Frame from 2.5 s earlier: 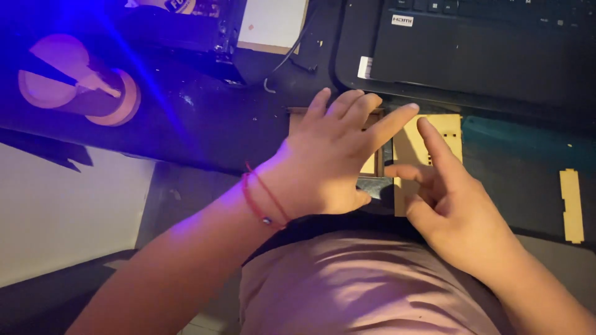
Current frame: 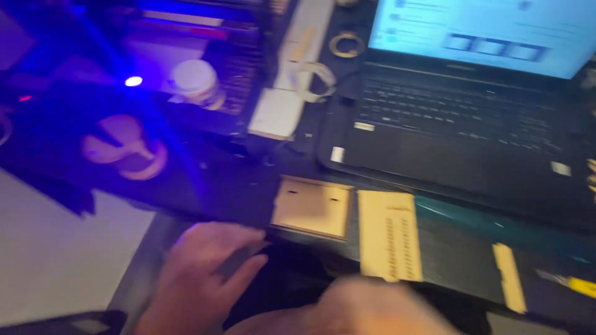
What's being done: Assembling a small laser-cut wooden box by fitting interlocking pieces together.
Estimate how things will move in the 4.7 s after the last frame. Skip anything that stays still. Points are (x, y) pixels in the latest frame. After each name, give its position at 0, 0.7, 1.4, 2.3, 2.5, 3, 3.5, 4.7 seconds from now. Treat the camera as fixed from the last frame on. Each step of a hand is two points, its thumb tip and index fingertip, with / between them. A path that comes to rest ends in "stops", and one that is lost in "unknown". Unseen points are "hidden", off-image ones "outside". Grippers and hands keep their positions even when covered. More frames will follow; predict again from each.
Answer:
wooden box base with slots and back wall: (313, 207) (313, 207) (310, 206) (308, 204) (300, 202) stops
long wooden wall strip: (307, 232) (307, 232) (305, 231) (304, 230) (301, 229) (287, 222) (287, 223) (302, 229)
short wooden wall strip: (349, 213) (349, 213) (341, 215) (332, 217) (308, 212) stops
left hand: (261, 258)/(263, 238) (270, 246)/(270, 171) (274, 232)/(295, 171) (270, 218)/(260, 230) (268, 221)/(267, 227) (253, 226)/(276, 219) (255, 223)/(267, 227) (267, 225)/(267, 220)

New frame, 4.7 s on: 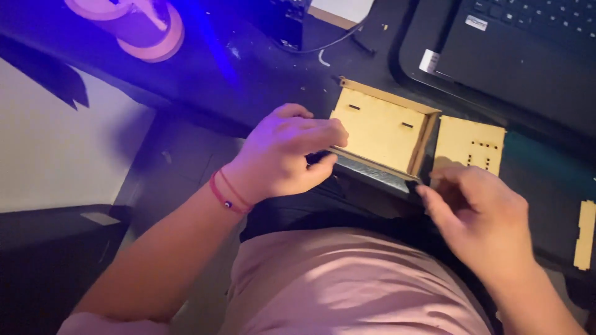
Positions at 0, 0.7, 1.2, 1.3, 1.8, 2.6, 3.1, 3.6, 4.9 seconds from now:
long wooden wall strip: (371, 163) (381, 165) (379, 171) (380, 171) (375, 168) (384, 173) (390, 174) (385, 172) (424, 188)
short wooden wall strip: (423, 143) (423, 143) (426, 155) (426, 154) (420, 161) (435, 150) (435, 150) (430, 150) (433, 145)
left hand: (330, 152)/(337, 147) (361, 158)/(341, 158) (355, 157)/(342, 161) (355, 158)/(342, 159) (351, 155)/(343, 157) (352, 163)/(349, 158) (366, 165)/(352, 162) (363, 164)/(350, 160) (411, 179)/(414, 176)
right hand: (426, 194)/(436, 185) (414, 188)/(433, 160) (410, 191)/(415, 86) (410, 190)/(412, 86) (398, 185)/(396, 80) (412, 204)/(455, 97) (414, 195)/(458, 95) (418, 192)/(434, 115) (444, 173)/(476, 87)

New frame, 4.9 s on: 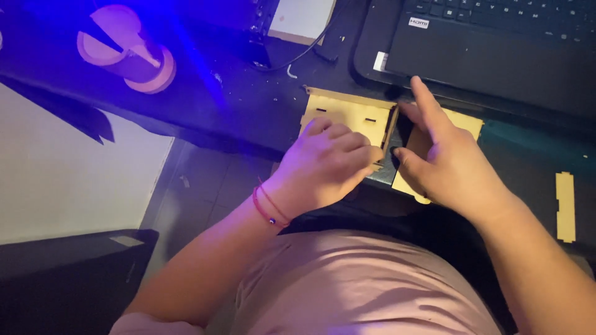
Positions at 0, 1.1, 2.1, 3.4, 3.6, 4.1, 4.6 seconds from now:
long wooden wall strip: (371, 167) (468, 282) (471, 313) (444, 308) (442, 305) (439, 300) (439, 295)
short wooden wall strip: (389, 133) (493, 276) (496, 301) (481, 300) (481, 297) (478, 293) (479, 285)
left hand: (371, 165)/(372, 162) (470, 288)/(424, 277) (472, 326)/(426, 304) outside/(436, 303) (447, 328)/(429, 302) (443, 323)/(422, 298) (469, 310)/(419, 294)
right hand: (403, 157)/(416, 77) (488, 278)/(514, 299) (488, 313)/(513, 324) (467, 314)/(489, 328) (464, 310)/(508, 329) (461, 306)/(513, 327) (453, 303)/(467, 278)

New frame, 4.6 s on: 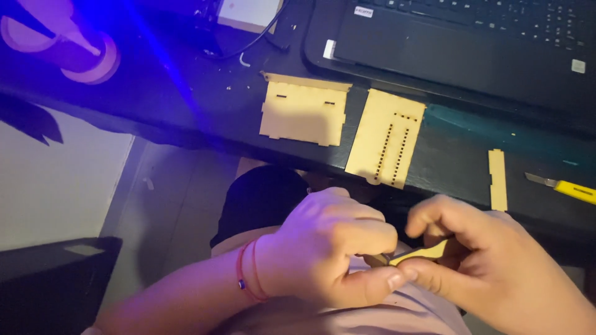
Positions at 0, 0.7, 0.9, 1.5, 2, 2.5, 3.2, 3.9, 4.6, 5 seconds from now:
long wooden wall strip: (376, 260) (284, 214) hidden hidden hidden (263, 135) (327, 143) stops
short wooden wall strip: (422, 253) (341, 188) (292, 171) (298, 155) (342, 109) (344, 102) (340, 111) (347, 116) stops
left hand: (401, 270)/(360, 262) (311, 212)/(289, 224) (267, 197)/(255, 206) (286, 184)/(265, 183) (340, 140)/(324, 143) (334, 147)/(326, 137) (314, 136)/(305, 146) (317, 140)/(310, 146) (304, 142)/(304, 149) (308, 143)/(304, 149)
right hand: (399, 272)/(411, 248) (421, 147)/(406, 116) (380, 115)/(365, 83) (372, 117)/(364, 96) (350, 120)/(354, 136) (344, 118)/(352, 130) (345, 119)/(349, 134) (351, 116)/(356, 131) (357, 114)/(363, 134) (352, 110)/(363, 134)

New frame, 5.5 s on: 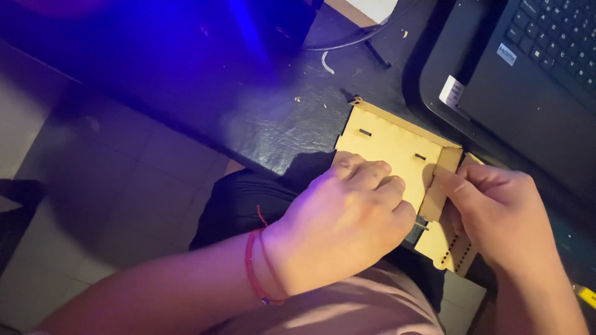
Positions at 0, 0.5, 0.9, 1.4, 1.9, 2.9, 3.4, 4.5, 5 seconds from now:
wooden box base with slots and back wall: (391, 151) (391, 151) (391, 151) (391, 151) (391, 151) (391, 151) (418, 184) (415, 191) (417, 193)
long wooden wall strip: (418, 225) (419, 222) (424, 217) (426, 219) (419, 218) (410, 214) (424, 223) (442, 240) (461, 253)
short wooden wall strip: (441, 184) (439, 187) (437, 188) (435, 183) (450, 186) (456, 186) (450, 184) (440, 184) (439, 184)
left hand: (388, 209)/(381, 224) (393, 202)/(384, 215) (399, 203)/(394, 208) (420, 209)/(406, 218) (402, 208)/(401, 223) (402, 213)/(470, 154) (403, 211)/(455, 149) (404, 213)/(451, 142) (402, 216)/(453, 141)
right hand: (440, 173)/(448, 214) (444, 184)/(449, 212) (436, 186)/(452, 220) (438, 178)/(460, 219) (436, 174)/(460, 220) (433, 181)/(453, 221) (435, 189)/(460, 225) (442, 178)/(453, 230) (442, 174)/(448, 226)

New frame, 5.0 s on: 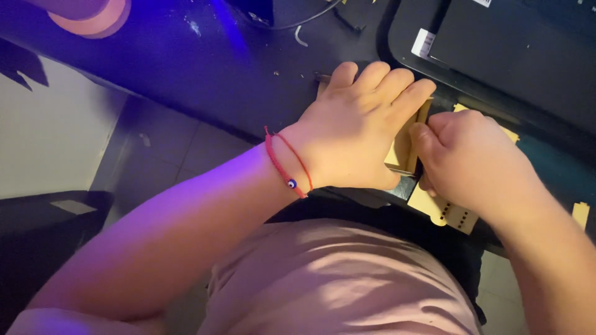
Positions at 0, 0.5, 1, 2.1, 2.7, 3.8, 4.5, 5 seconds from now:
wooden box base with slots and back wall: (400, 149) (394, 142) (380, 133) (370, 141) (360, 132) (356, 137) (351, 130) (353, 129)
long wooden wall strip: (396, 170) (386, 210) (386, 210) (386, 210) (356, 189) (355, 181) (356, 179) (359, 178)
short wooden wall strip: (418, 135) (421, 142) (418, 136) (420, 146) hidden (412, 173) stops
left hand: (391, 174)/(424, 90) (394, 189)/(426, 86) (368, 95)/(388, 101) (386, 117)/(400, 86) (311, 182)/(370, 69) (311, 182)/(312, 164) (305, 157)/(304, 176) (300, 154)/(305, 173)
right hand: (421, 126)/(432, 175) (413, 129)/(435, 174) (419, 134)/(429, 165) (428, 122)/(443, 167) (383, 192)/(382, 67) (379, 132)/(371, 72) (379, 98)/(379, 109) (366, 96)/(377, 109)

